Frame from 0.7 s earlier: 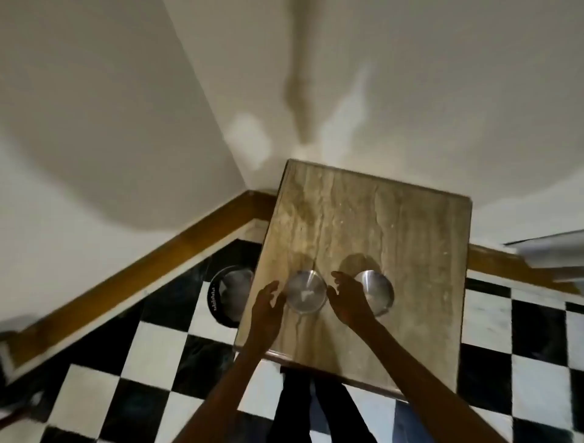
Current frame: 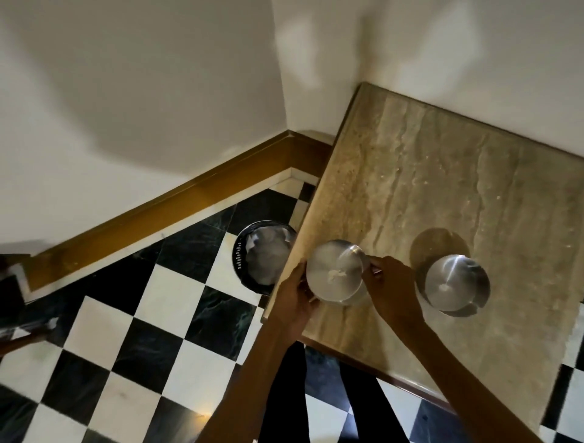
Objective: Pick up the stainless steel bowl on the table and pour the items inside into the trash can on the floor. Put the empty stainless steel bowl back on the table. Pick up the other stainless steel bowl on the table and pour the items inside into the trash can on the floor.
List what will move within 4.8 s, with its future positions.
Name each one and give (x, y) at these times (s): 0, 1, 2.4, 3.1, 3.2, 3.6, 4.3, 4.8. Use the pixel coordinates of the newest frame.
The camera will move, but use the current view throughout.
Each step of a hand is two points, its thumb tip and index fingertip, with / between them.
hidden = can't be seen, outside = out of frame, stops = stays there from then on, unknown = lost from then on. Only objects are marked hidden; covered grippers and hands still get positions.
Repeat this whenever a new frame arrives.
stainless steel bowl: (337, 271) (254, 254) (260, 249) (344, 226) (379, 219) (441, 180) (447, 159) (447, 159)
stainless steel bowl: (457, 285) (457, 285) (457, 285) (457, 285) (457, 285) (457, 285) (444, 287) (385, 292)
left hand: (309, 263)/(319, 267) (274, 269)/(250, 234) (270, 268)/(247, 228) (321, 206)/(332, 216) (363, 201)/(361, 208) (429, 171)/(429, 173) (421, 249)/(428, 245) (364, 271)/(385, 286)
right hand: (365, 266)/(364, 267) (247, 270)/(258, 229) (245, 293)/(252, 251) (368, 231)/(365, 218) (407, 227)/(405, 216) (471, 195)/(467, 184) (482, 275)/(478, 272) (424, 291)/(422, 283)

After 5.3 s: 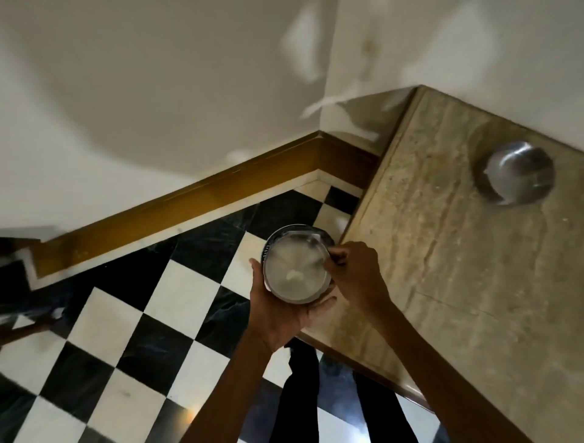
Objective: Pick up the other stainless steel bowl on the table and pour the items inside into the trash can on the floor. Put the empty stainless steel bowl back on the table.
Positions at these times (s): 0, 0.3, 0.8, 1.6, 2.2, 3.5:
stainless steel bowl: (297, 268) (292, 258) (297, 256) (302, 251) (292, 253) (567, 215)
left hand: (260, 257)/(313, 264) (276, 244)/(293, 247) (313, 274)/(284, 233) (314, 269)/(283, 228) (311, 274)/(276, 232) (553, 232)/(550, 225)
right hand: (322, 255)/(332, 273) (315, 249)/(310, 239) (284, 292)/(293, 250) (280, 300)/(289, 247) (291, 290)/(293, 247) outside

